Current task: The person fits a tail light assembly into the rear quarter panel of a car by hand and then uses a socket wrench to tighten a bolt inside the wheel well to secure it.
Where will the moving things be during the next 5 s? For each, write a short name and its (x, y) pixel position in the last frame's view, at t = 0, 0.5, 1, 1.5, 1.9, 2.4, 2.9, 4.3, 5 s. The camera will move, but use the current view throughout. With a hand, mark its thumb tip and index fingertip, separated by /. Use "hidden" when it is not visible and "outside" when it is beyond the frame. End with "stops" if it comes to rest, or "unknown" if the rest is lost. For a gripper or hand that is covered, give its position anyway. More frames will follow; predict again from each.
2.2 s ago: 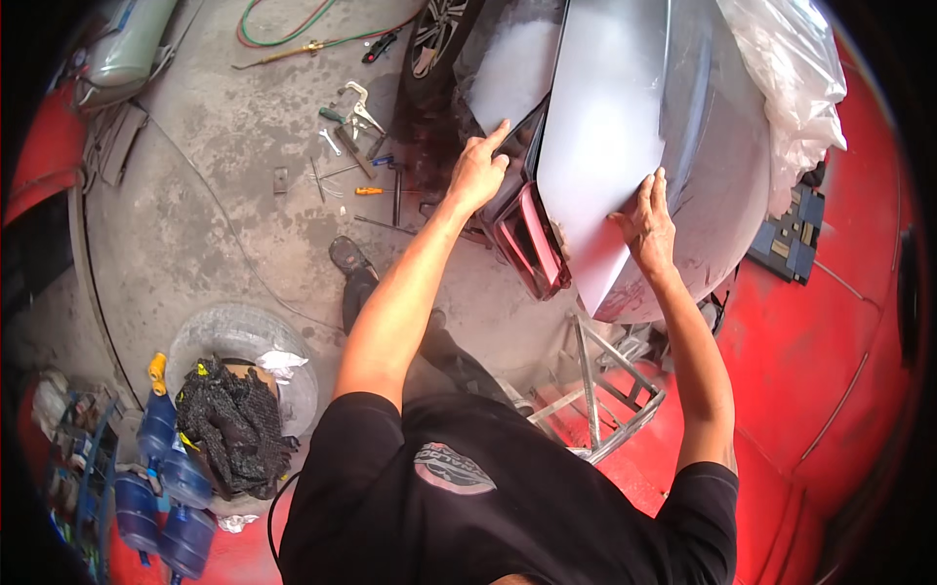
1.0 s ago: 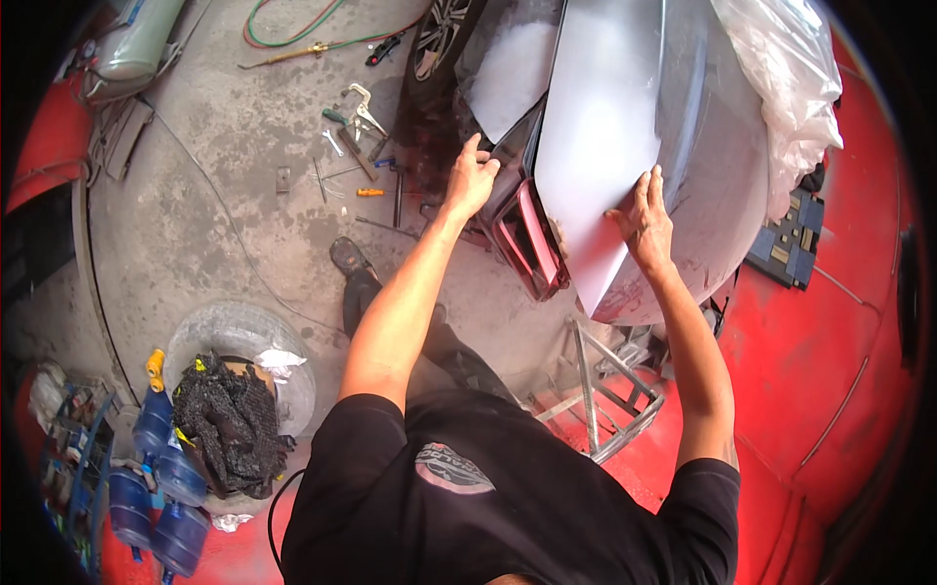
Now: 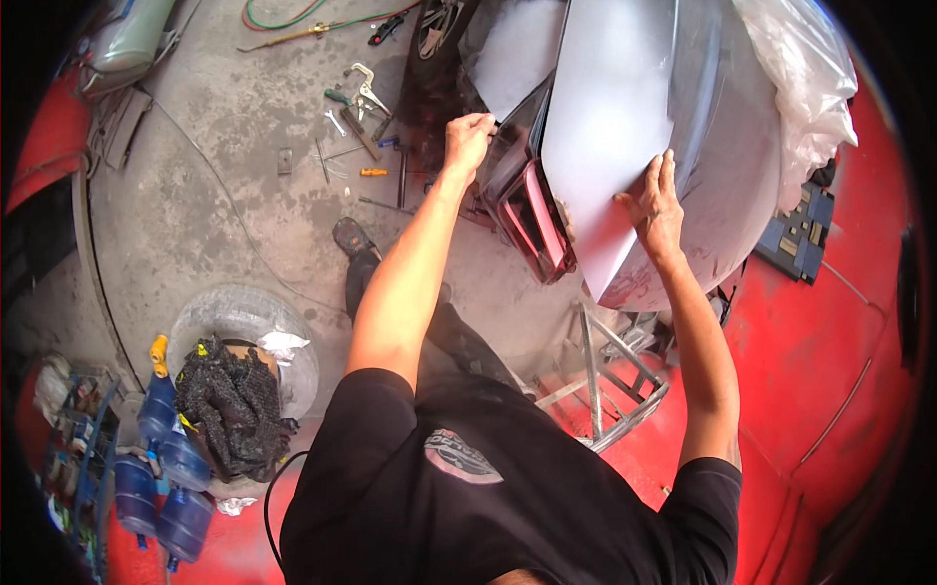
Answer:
red and clear car light assembly: (531, 209) (531, 209) (531, 209) (531, 209) (531, 209) (531, 209) (531, 209) (534, 190) (538, 193)
left hand: (493, 116)/(494, 116) (497, 117)/(497, 122) (509, 131)/(501, 127) (545, 150)/(502, 123) (456, 269)/(452, 243) (358, 360)/(365, 347) (361, 313)/(357, 309) (489, 123)/(504, 129) (492, 169)/(510, 134)

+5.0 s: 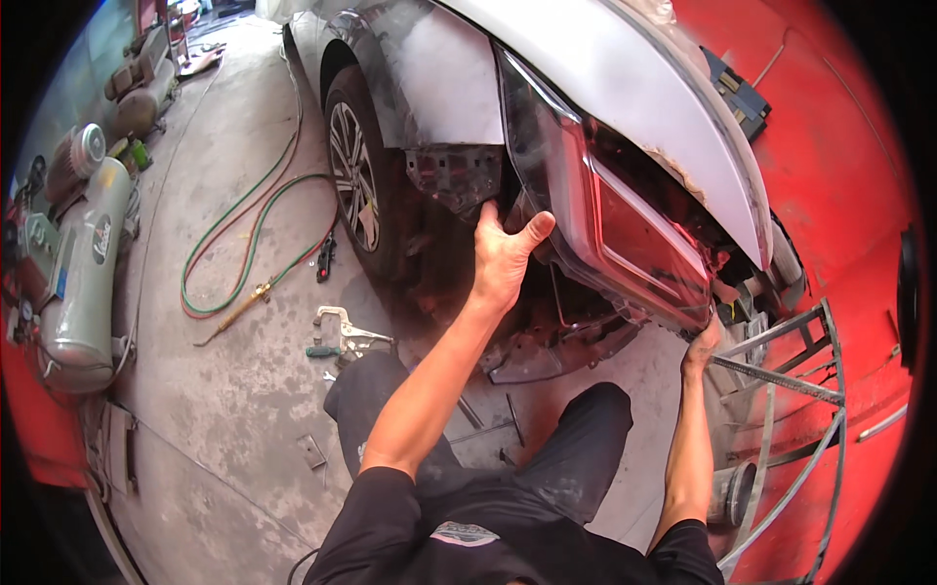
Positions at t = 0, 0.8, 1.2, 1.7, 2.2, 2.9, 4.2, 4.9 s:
red and clear car light assembly: (615, 216) (611, 222) (634, 234) (654, 248) (658, 250) (616, 227) (611, 214) (608, 205)
left hand: (551, 217)/(524, 188) (548, 229)/(512, 187) (560, 257)/(499, 195) (551, 252)/(513, 196) (545, 250)/(511, 196) (559, 255)/(503, 202) (575, 253)/(514, 199) (581, 254)/(515, 200)

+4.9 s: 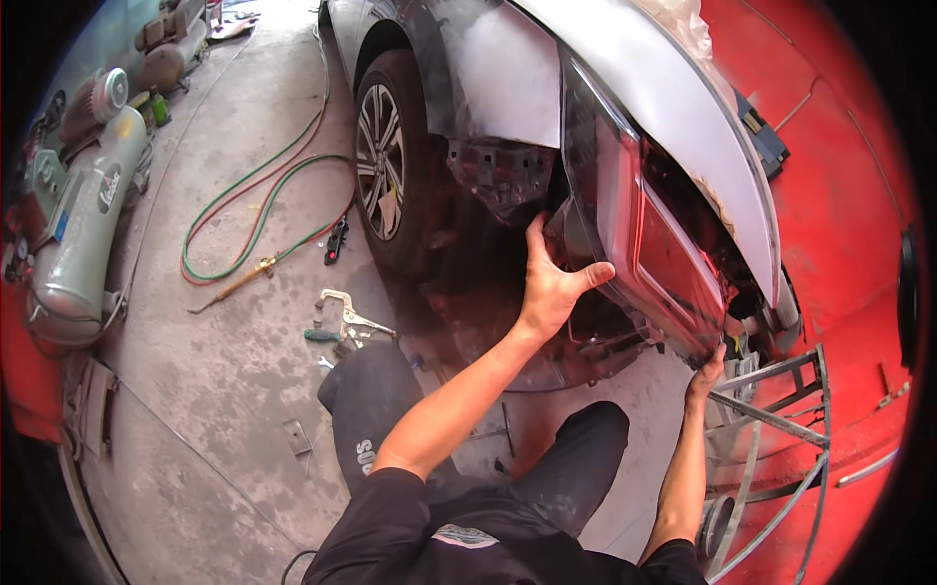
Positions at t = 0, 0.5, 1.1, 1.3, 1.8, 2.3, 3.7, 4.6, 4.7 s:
red and clear car light assembly: (641, 227) (637, 221) (640, 222) (642, 219) (640, 217) (635, 222) (652, 227) (613, 214) (613, 214)
T-handle socket wrench: (492, 434) (492, 434) (492, 434) (492, 434) (492, 434) (492, 434) (492, 434) (471, 427) (466, 428)
left hand: (616, 270)/(552, 208) (609, 263)/(552, 209) (602, 261)/(556, 211) (605, 257)/(564, 211) (614, 264)/(563, 212) (605, 257)/(565, 217) (488, 190)/(496, 193) (479, 174)/(490, 179) (483, 171)/(493, 177)
right hand: (722, 350)/(712, 330) (726, 348)/(711, 331) (725, 350)/(710, 332) (727, 348)/(713, 330) (725, 354)/(713, 340) (731, 354)/(720, 339) (727, 354)/(718, 341) (511, 430)/(514, 425) (508, 427)/(514, 425)

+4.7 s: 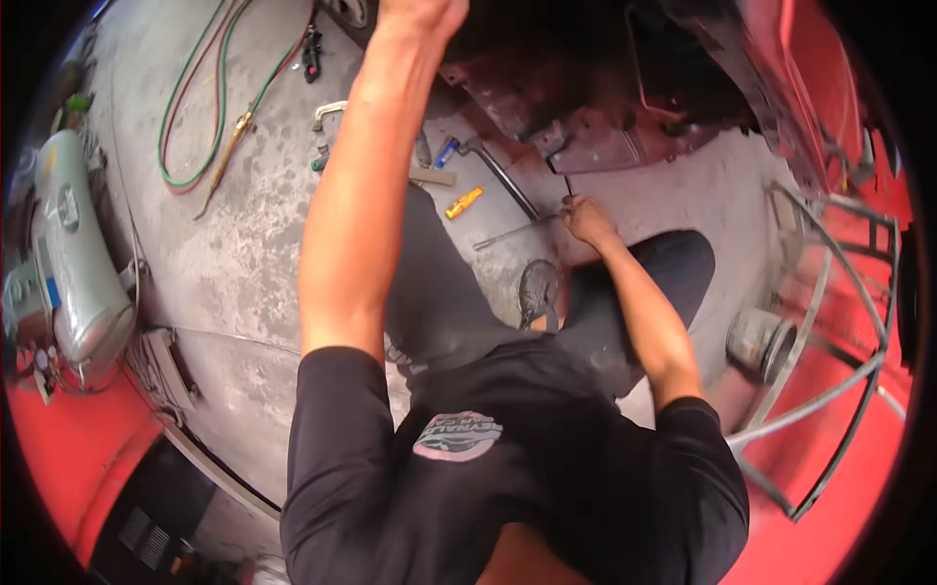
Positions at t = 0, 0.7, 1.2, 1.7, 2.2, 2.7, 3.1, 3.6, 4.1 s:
T-handle socket wrench: (527, 225) (516, 256) (687, 339) (608, 373) (379, 293) (385, 123) (309, 38) outside (321, 47)
left hand: outside outside (541, 261)/(513, 241) (461, 553)/(474, 491) (159, 562)/(190, 565) outside/(507, 16) outside/(523, 18) outside/(512, 6) (64, 300)/(126, 370)
right hand: (575, 218)/(582, 213) (540, 238)/(539, 223) (664, 317)/(648, 325) (622, 420)/(597, 413) (363, 574)/(380, 470) (293, 297)/(335, 243) (258, 221)/(312, 180) (221, 183)/(282, 136) (133, 182)/(187, 103)

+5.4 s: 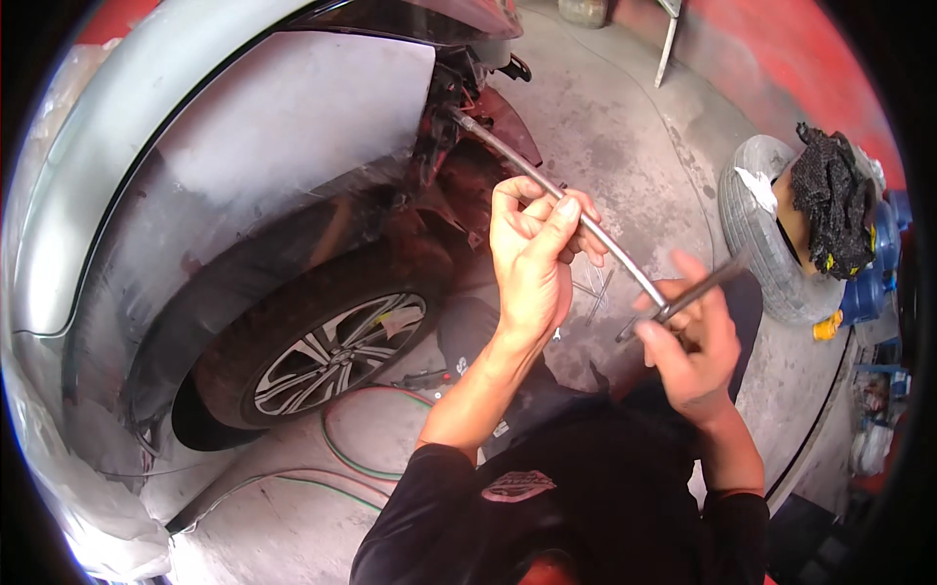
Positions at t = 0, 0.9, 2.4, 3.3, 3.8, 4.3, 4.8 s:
T-handle socket wrench: (580, 219) (554, 251) (550, 240) (559, 249) stops
left hand: (566, 199)/(540, 184) (543, 227)/(537, 218) (530, 210)/(539, 204) (520, 211)/(538, 184) (511, 196)/(533, 178) (514, 201)/(528, 181) (503, 205)/(525, 173)
right hand: (652, 332)/(669, 260) (642, 332)/(629, 304) (625, 322)/(614, 271) (616, 365)/(673, 294) (654, 372)/(675, 329) (614, 370)/(616, 367) (611, 346)/(597, 311)

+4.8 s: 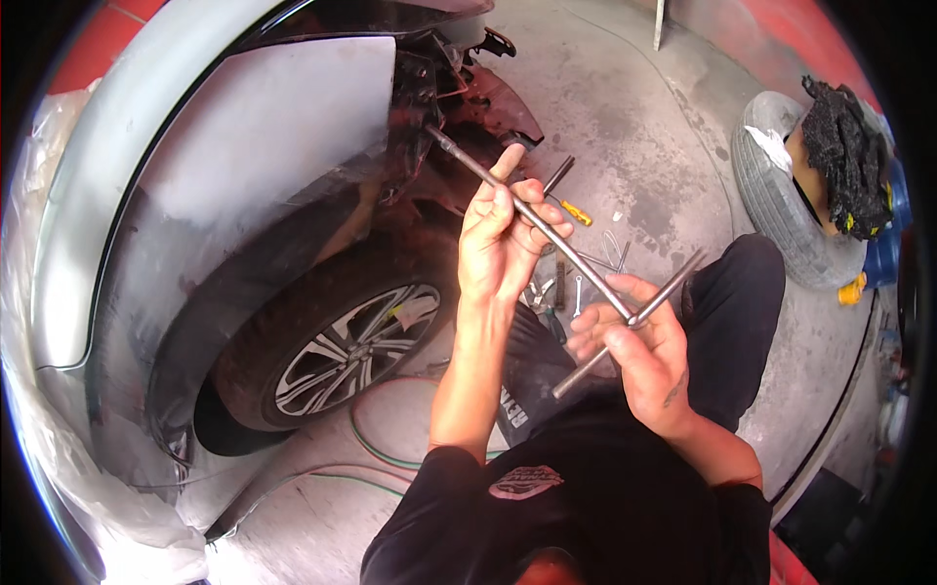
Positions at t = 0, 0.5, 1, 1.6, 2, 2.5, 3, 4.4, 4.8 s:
T-handle socket wrench: (548, 234) (564, 212) (554, 209) (555, 196) (633, 208) (593, 208) (593, 192) stops
left hand: (491, 188)/(513, 152) (507, 165)/(516, 139) (497, 151)/(505, 132) (482, 137)/(510, 123) (413, 179)/(423, 158) (365, 191)/(371, 163) (374, 184)/(385, 168) (378, 206)/(374, 177) (380, 197)/(383, 177)
right hand: (616, 328)/(600, 290) (636, 318)/(625, 270) (638, 302)/(605, 243) (644, 287)/(618, 247) (673, 232)/(658, 221) (599, 242)/(598, 245) (541, 233)/(532, 229) (424, 152)/(423, 175) (423, 152)/(418, 176)

